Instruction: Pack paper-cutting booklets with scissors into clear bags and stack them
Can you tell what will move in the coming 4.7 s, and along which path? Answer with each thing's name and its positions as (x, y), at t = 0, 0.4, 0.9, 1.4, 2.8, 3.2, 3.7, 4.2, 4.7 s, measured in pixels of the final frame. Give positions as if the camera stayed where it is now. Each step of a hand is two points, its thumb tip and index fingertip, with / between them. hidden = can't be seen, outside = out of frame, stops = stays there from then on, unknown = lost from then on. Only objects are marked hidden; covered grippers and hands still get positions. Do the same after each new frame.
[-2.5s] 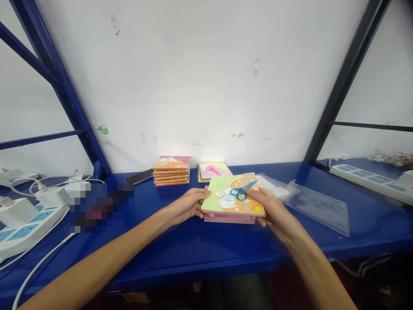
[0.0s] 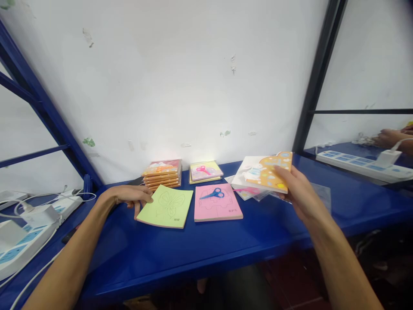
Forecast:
orange rabbit cover sleeve: (268, 172) (267, 175) (254, 185) (261, 181) stops
left hand: (156, 205)/(154, 208) (160, 207)/(157, 213) (164, 197)/(156, 210) (163, 196)/(157, 208) (163, 189)/(156, 209) (165, 199)/(156, 210) (166, 192)/(155, 208) (174, 190)/(175, 190) (178, 191)/(176, 193)
right hand: (272, 167)/(269, 166) (273, 166)/(279, 167) (267, 167)/(265, 182) (233, 188)/(245, 204) (242, 182)/(252, 200) stops

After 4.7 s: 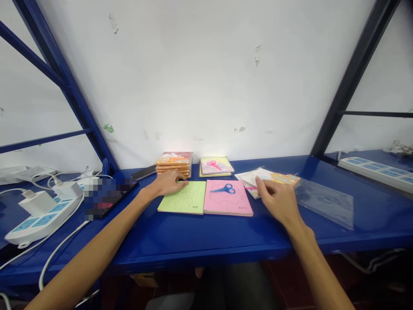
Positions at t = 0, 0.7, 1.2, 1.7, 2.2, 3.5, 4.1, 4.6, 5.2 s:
green butterfly paper booklet: (184, 197) (183, 200) (183, 202) (183, 202) (183, 202) (179, 215) stops
left hand: (189, 182)/(186, 183) (192, 174)/(190, 185) (193, 179)/(190, 184) (194, 181)/(189, 186) (194, 181)/(190, 185) (165, 192)/(156, 173) (142, 216)/(157, 196) (175, 219)/(174, 208) (180, 217)/(177, 203)
right hand: (257, 180)/(264, 198) (256, 180)/(263, 199) (255, 181)/(262, 199) (255, 181)/(262, 199) (255, 181)/(262, 199) (191, 217)/(190, 211) (188, 211)/(191, 198) (183, 215)/(193, 195) (276, 188)/(295, 180)

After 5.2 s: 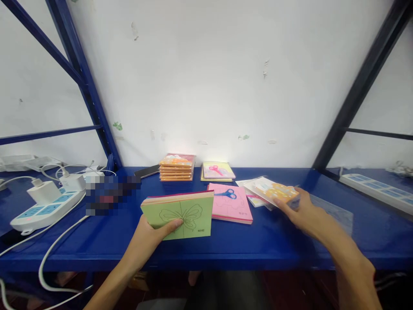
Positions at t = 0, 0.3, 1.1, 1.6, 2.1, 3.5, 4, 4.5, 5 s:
green butterfly paper booklet: (181, 216) (180, 216) (182, 213) (174, 211) (179, 210) (191, 216) (192, 215) (191, 215) (185, 220)
orange rabbit cover sleeve: (275, 191) (275, 190) (235, 188) (200, 218) (211, 215) (206, 219) (206, 218) (207, 218) (211, 221)
clear plastic bag: hidden hidden hidden (279, 196) (279, 196) (279, 196) (279, 196) (272, 192) (255, 178)
left hand: (182, 216)/(179, 203) (183, 216)/(179, 204) (173, 210)/(180, 206) (174, 210)/(174, 198) (179, 209)/(177, 198) (195, 218)/(191, 211) (195, 220)/(193, 210) (196, 220)/(193, 210) (194, 222)/(189, 209)
right hand: (276, 197)/(296, 190) (273, 195)/(278, 191) (265, 202)/(250, 182) (220, 209)/(216, 187) (219, 216)/(212, 210) (215, 214)/(209, 207) (321, 194)/(315, 195) (294, 190)/(295, 196) (272, 180)/(273, 183)

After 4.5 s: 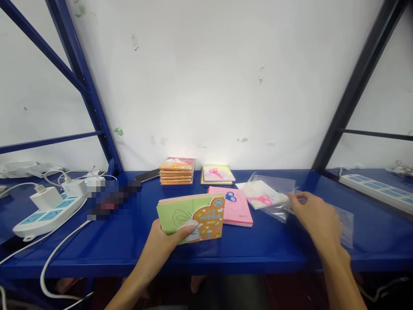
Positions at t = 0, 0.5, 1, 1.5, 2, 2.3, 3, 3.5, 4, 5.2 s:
green butterfly paper booklet: (192, 219) (186, 224) (165, 209) (163, 207) (163, 207) (170, 210) (172, 216) (175, 217) (175, 220) (180, 227)
orange rabbit cover sleeve: (206, 220) (208, 223) (185, 203) (183, 201) (182, 201) (188, 206) (188, 216) (191, 218) (191, 221) (195, 228)
clear plastic bag: (270, 195) (249, 181) (239, 211) (238, 212) (237, 213) (232, 209) (238, 208) (239, 209) (237, 210) (246, 222)
left hand: (196, 223)/(193, 214) (194, 225)/(189, 212) (175, 211)/(169, 199) (169, 209)/(162, 194) (169, 208)/(163, 194) (172, 211)/(167, 196) (175, 216)/(173, 201) (174, 218)/(176, 206) (176, 220)/(178, 210) (182, 224)/(183, 213)
right hand: (292, 192)/(295, 198) (269, 183)/(271, 185) (271, 196)/(270, 197) (270, 193)/(267, 194) (269, 191)/(266, 195) (266, 187)/(264, 191) (268, 186)/(266, 188) (267, 186)/(263, 188) (267, 186)/(263, 187) (262, 190)/(256, 187)

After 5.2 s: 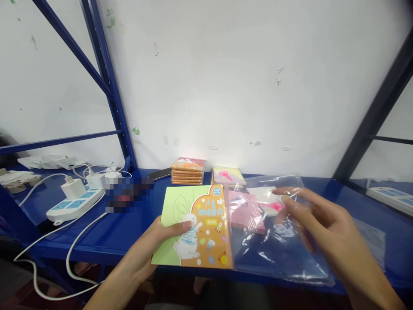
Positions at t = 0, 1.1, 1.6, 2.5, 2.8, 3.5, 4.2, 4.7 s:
green butterfly paper booklet: (193, 226) (185, 212) (184, 248) (199, 224) (186, 215) (186, 215) (181, 217) (179, 218)
orange rabbit cover sleeve: (208, 229) (203, 213) (191, 224) (200, 237) (187, 226) (184, 226) (178, 229) (178, 230)
pink scissors: (275, 206) (275, 206) (275, 206) (275, 206) (277, 202) (282, 195) (184, 191) (158, 218)
clear plastic bag: (271, 228) (238, 211) (197, 223) (199, 226) (186, 218) (186, 216) (181, 219) (179, 220)
left hand: (195, 223)/(195, 213) (194, 218)/(188, 205) (173, 236)/(152, 203) (182, 212)/(181, 200) (172, 203)/(171, 196) (170, 192)/(175, 193) (165, 197)/(175, 192) (165, 197)/(175, 190)
right hand: (281, 197)/(273, 193) (252, 203)/(261, 186) (227, 224)/(220, 220) (214, 220)/(209, 205) (260, 194)/(251, 192) (292, 191)/(296, 183) (205, 180)/(204, 181) (174, 199)/(167, 194)

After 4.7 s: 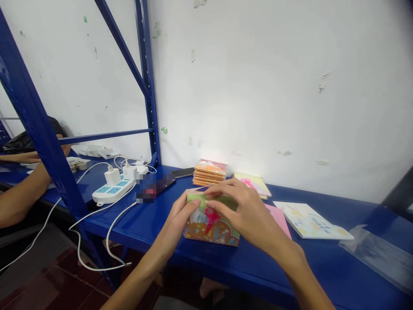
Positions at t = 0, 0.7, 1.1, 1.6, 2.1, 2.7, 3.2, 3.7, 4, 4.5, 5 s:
green butterfly paper booklet: (212, 220) (216, 237) (210, 244) (210, 247) (211, 249) (212, 249) (211, 249) (211, 247) (210, 248) (211, 243) (217, 225)
orange rabbit cover sleeve: (211, 231) (213, 253) (207, 257) (206, 259) (209, 261) (209, 261) (208, 260) (208, 259) (206, 259) (207, 256) (217, 241)
pink scissors: (212, 218) (218, 242) (213, 245) (212, 247) (213, 247) (212, 245) (212, 246) (212, 244) (211, 246) (211, 245) (219, 229)
clear plastic bag: (212, 221) (216, 237) (210, 244) (210, 247) (211, 249) (212, 249) (211, 249) (211, 247) (210, 248) (211, 243) (217, 225)
left hand: (201, 197)/(207, 191) (213, 212)/(213, 205) (206, 214)/(204, 194) (210, 223)/(214, 217) (218, 225)/(224, 225) (212, 221)/(219, 225) (211, 222)/(217, 222) (203, 220)/(211, 223) (205, 208)/(209, 204) (202, 209)/(206, 210) (192, 198)/(196, 186)
right hand: (210, 200)/(204, 194) (243, 211)/(237, 207) (237, 220)/(233, 222) (241, 223)/(233, 224) (240, 231)/(226, 225) (245, 228)/(231, 223) (244, 227)/(231, 223) (244, 228)/(229, 223) (258, 225)/(246, 222) (230, 241)/(241, 257) (239, 227)/(235, 226)

